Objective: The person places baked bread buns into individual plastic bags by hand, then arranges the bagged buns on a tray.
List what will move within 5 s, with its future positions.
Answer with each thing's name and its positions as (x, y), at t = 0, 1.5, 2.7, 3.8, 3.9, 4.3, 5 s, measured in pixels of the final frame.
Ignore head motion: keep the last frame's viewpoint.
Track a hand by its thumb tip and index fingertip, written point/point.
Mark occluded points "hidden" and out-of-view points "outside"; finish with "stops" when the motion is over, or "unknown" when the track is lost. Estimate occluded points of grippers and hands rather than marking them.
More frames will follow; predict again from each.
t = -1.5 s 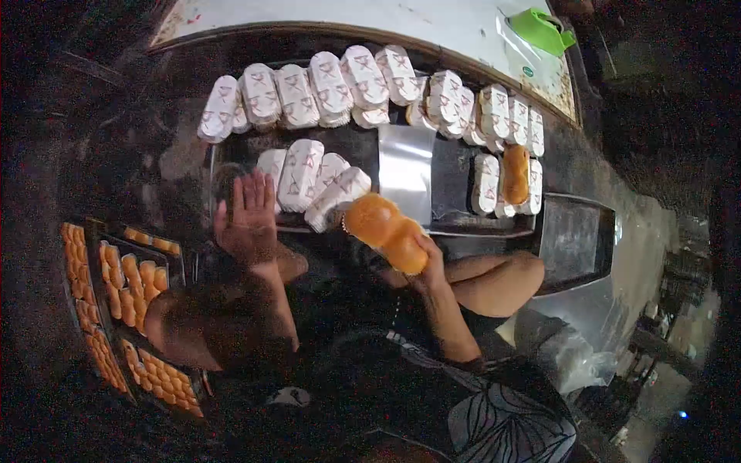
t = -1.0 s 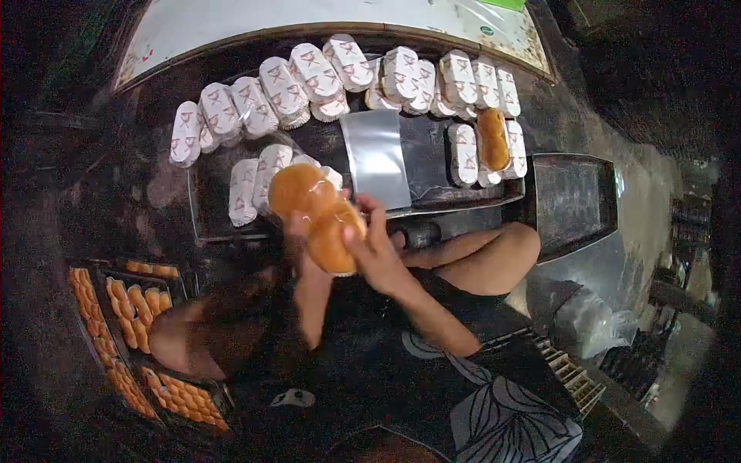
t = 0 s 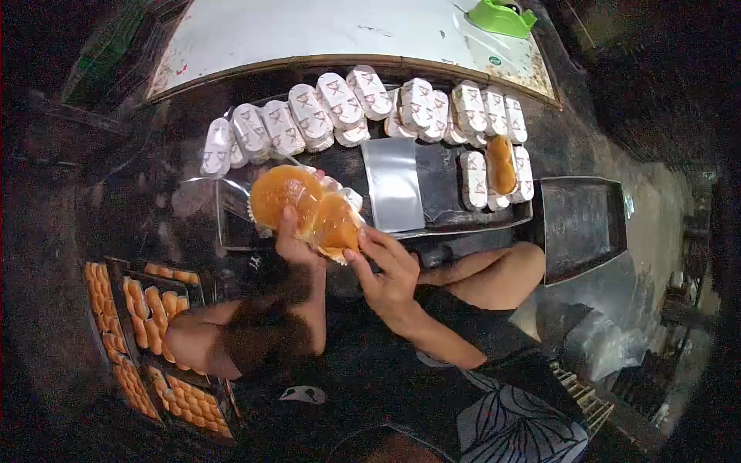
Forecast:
double bun in paper liner: (350, 200) (344, 204) (338, 213) hidden hidden hidden hidden
double bun in paper liner: (316, 195) (316, 195) (316, 195) (316, 195) (316, 195) (301, 210) (350, 247)
clear plastic bag: hidden (299, 232) (334, 205) hidden hidden hidden hidden
clear plastic bag: hidden hidden hidden (355, 211) (358, 201) (275, 231) (301, 209)
left hand: (285, 209)/(299, 174) (300, 218)/(304, 212) (327, 234)/(344, 214) (376, 242)/(373, 234) (379, 243)/(371, 225) (247, 235)/(256, 218) (315, 234)/(283, 202)
right hand: (352, 253)/(360, 235) (331, 231)/(320, 216) (348, 233)/(377, 204) (377, 237)/(376, 225) (384, 197)/(368, 193) (308, 204)/(300, 193) (344, 240)/(355, 239)

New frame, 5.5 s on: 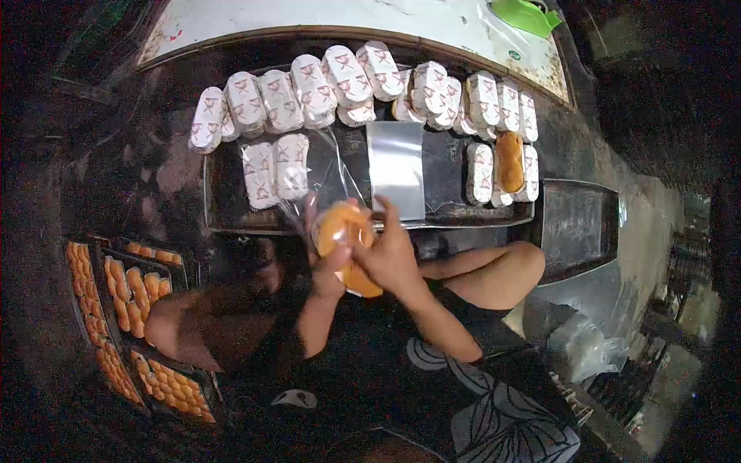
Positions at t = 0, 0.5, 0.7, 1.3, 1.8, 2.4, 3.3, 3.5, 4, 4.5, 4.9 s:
double bun in paper liner: (350, 247) (307, 198) (434, 70) outside outside outside hidden hidden hidden hidden hidden
double bun in paper liner: (313, 84) (313, 84) (313, 84) (313, 84) (306, 76) (317, 218) (335, 235) (304, 225) hidden hidden hidden
double bun in paper liner: hidden hidden hidden hidden hidden (391, 206) (391, 206) (391, 206) (391, 206) (396, 201) (466, 156)
clear plastic bag: (330, 197) (309, 202) (416, 66) outside outside outside hidden hidden hidden hidden hidden
clear plastic bag: hidden hidden hidden (338, 192) (225, 189) (223, 209) (322, 199) (303, 223) hidden hidden hidden
left hand: (348, 255)/(331, 198) (333, 231)/(349, 218) (401, 228)/(398, 207) (382, 224)/(377, 222) (217, 212)/(221, 188) (200, 223)/(211, 194) (333, 239)/(316, 202) (319, 234)/(313, 211) (396, 214)/(394, 181) (306, 164)/(283, 149) (388, 236)/(385, 226)
right hand: (346, 235)/(380, 199) (351, 239)/(359, 215) (381, 75)/(393, 56) (374, 226)/(372, 228) (302, 115)/(280, 89) (337, 224)/(318, 207) (342, 227)/(380, 188) (333, 259)/(370, 209) (382, 101)/(386, 76) (412, 206)/(418, 189) (419, 186)/(437, 169)

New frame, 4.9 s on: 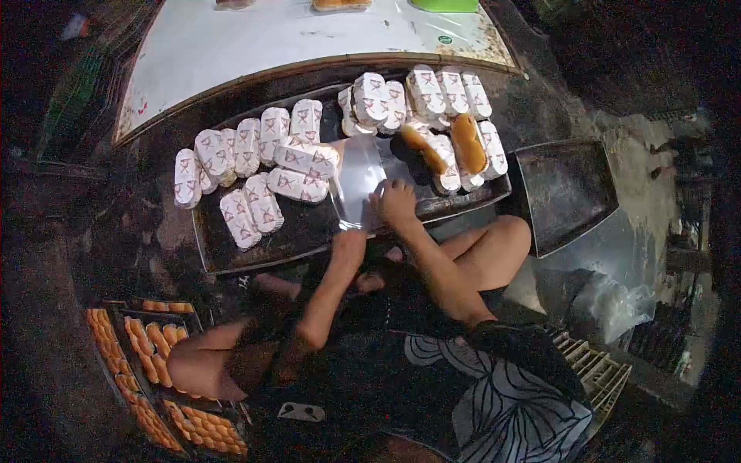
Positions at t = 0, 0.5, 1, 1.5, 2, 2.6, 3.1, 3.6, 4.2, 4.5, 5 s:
double bun in paper liner: (298, 185) (298, 185) (298, 185) (282, 224) (295, 257) (284, 238) hidden hidden hidden hidden hidden
double bun in paper liner: (307, 157) (307, 157) (307, 157) (307, 157) (307, 157) (307, 157) (307, 157) (307, 157) (291, 195) (266, 244) (297, 277)
clear plastic bag: (357, 197) (350, 218) (298, 237) (219, 250) (250, 230) (280, 227) hidden hidden hidden hidden hidden
clear plastic bag: hidden hidden hidden hidden hidden hidden hidden (335, 214) (219, 254) (227, 260) (259, 253)
left hand: (365, 245)/(361, 237) (364, 257)/(363, 251) (273, 247)/(282, 230) (202, 267)/(211, 245) (269, 249)/(232, 229) (288, 251)/(291, 232) (343, 234)/(339, 225) (345, 237)/(345, 231) (211, 270)/(219, 255) (209, 263)/(222, 243) (271, 232)/(274, 208)
right hand: (380, 192)/(392, 171) (373, 264)/(376, 257) (302, 231)/(285, 226) (297, 225)/(290, 209) (291, 252)/(308, 242) (297, 254)/(319, 214) (284, 147)/(294, 101) (354, 243)/(351, 235) (285, 203)/(301, 172) (276, 254)/(276, 209) (289, 259)/(310, 221)

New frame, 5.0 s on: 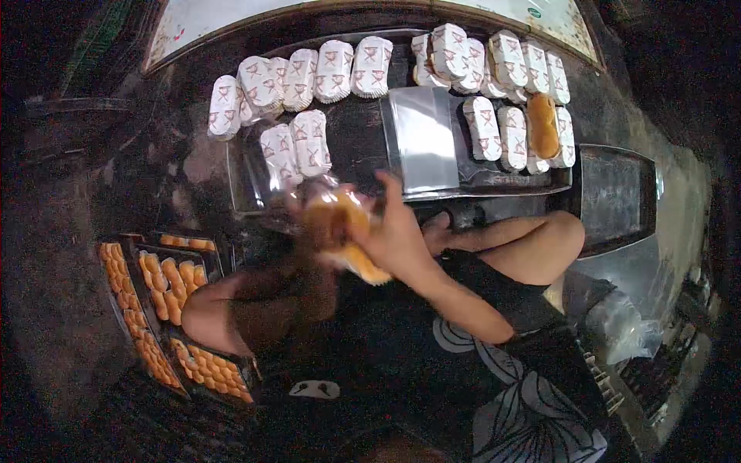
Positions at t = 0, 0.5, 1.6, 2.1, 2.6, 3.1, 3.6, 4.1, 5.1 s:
double bun in paper liner: (482, 127) (482, 127) (482, 127) (487, 121) (433, 230) (344, 202) outside outside hidden
double bun in paper liner: (347, 235) (331, 201) hidden hidden hidden hidden hidden hidden hidden
double bun in paper liner: (449, 51) (449, 51) (449, 51) (449, 51) (449, 51) (449, 51) (449, 51) (449, 51) (361, 192)
clear plastic bag: (307, 203) (330, 201) hidden hidden hidden hidden hidden hidden hidden
clear plastic bag: hidden hidden (425, 163) (335, 174) (350, 170) (338, 194) outside outside hidden
clear plastic bag: hidden hidden hidden hidden hidden hidden hidden (366, 159) (291, 152)
left hand: (325, 180)/(330, 151) (334, 225)/(339, 202) (414, 209)/(414, 205) (317, 168)/(325, 150) (325, 177)/(311, 140) (325, 194)/(338, 166) (393, 198)/(386, 184) (390, 188)/(388, 179) (283, 163)/(269, 132)
right hand: (346, 216)/(376, 174) (359, 230)/(367, 185) (424, 205)/(422, 203) (472, 130)/(495, 115) (420, 223)/(422, 187) (379, 228)/(392, 183) (353, 105)/(363, 72) (395, 183)/(392, 188) (379, 177)/(372, 155)

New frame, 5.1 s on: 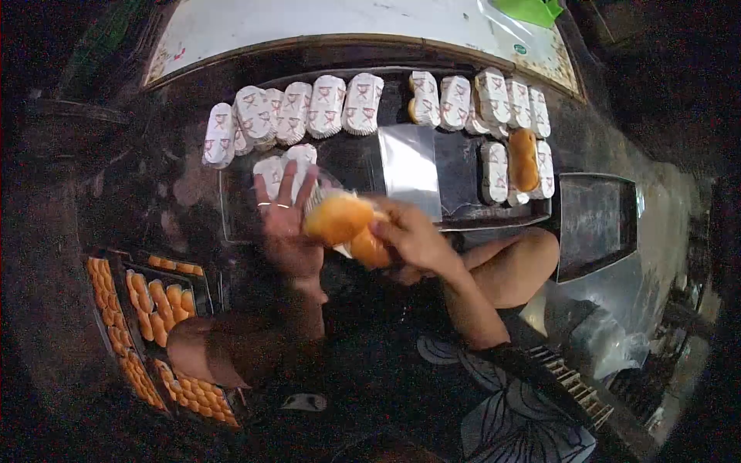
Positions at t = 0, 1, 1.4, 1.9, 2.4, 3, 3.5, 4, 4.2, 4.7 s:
double bun in paper liner: (352, 229) (348, 239) (355, 241) (326, 219) hidden hidden hidden hidden hidden hidden
double bun in paper liner: (424, 98) (424, 98) (424, 98) (424, 98) (424, 98) (424, 98) (418, 96) (374, 243) (377, 268) (349, 251)
clear plastic bag: (289, 191) (335, 201) (349, 208) (326, 219) hidden hidden hidden hidden hidden hidden
clear plastic bag: hidden hidden hidden hidden (401, 201) (395, 173) (260, 176) (289, 188) (313, 197) (333, 213)
left hand: (282, 201)/(268, 169) (319, 220)/(338, 191) (328, 225)/(331, 187) (334, 234)/(342, 208) (382, 235)/(379, 230) (405, 222)/(394, 205) (243, 190)/(257, 169) (328, 208)/(278, 173) (342, 209)/(279, 172) (336, 234)/(332, 198)
right hand: (370, 217)/(364, 195) (356, 247)/(384, 207) (363, 239)/(393, 196) (365, 251)/(382, 214) (384, 202)/(395, 182) (425, 178)/(402, 171) (417, 108)/(430, 90) (367, 215)/(372, 208) (364, 231)/(366, 236) (357, 247)/(385, 202)

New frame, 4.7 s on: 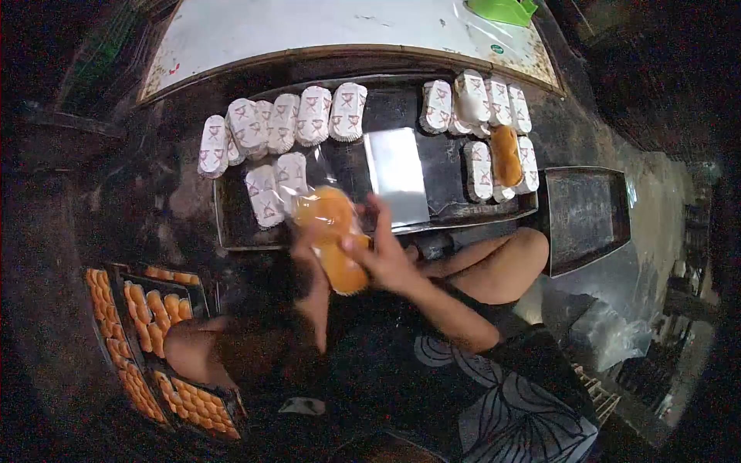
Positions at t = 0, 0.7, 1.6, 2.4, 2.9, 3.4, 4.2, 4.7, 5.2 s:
double bun in paper liner: (333, 238) outside hidden hidden hidden hidden hidden hidden hidden
double bun in paper liner: (478, 170) (478, 170) (478, 170) (375, 239) (339, 244) hidden hidden hidden hidden
double bun in paper liner: (506, 155) (506, 155) (506, 155) (506, 155) (506, 155) (506, 155) (506, 155) (497, 148) (402, 198)
clear plastic bag: (318, 206) outside hidden hidden hidden hidden hidden hidden hidden
clear plastic bag: hidden hidden (343, 192) (317, 200) (328, 210) hidden hidden hidden hidden
clear plastic bag: hidden hidden hidden hidden hidden hidden (408, 205) (331, 181) (314, 188)
left hand: (322, 227)/(319, 197) (371, 235)/(370, 226) (334, 199)/(343, 186) (324, 215)/(275, 182) (340, 238)/(318, 197) (392, 226)/(374, 204) (400, 238)/(400, 232) (322, 186)/(330, 175) (296, 192)/(314, 176)
right hand: (343, 241)/(369, 198) (348, 181)/(359, 151) (426, 193)/(442, 176) (367, 232)/(373, 217) (354, 251)/(383, 208) (378, 112)/(380, 100) (410, 235)/(410, 229) (472, 154)/(494, 145) (419, 196)/(419, 186)

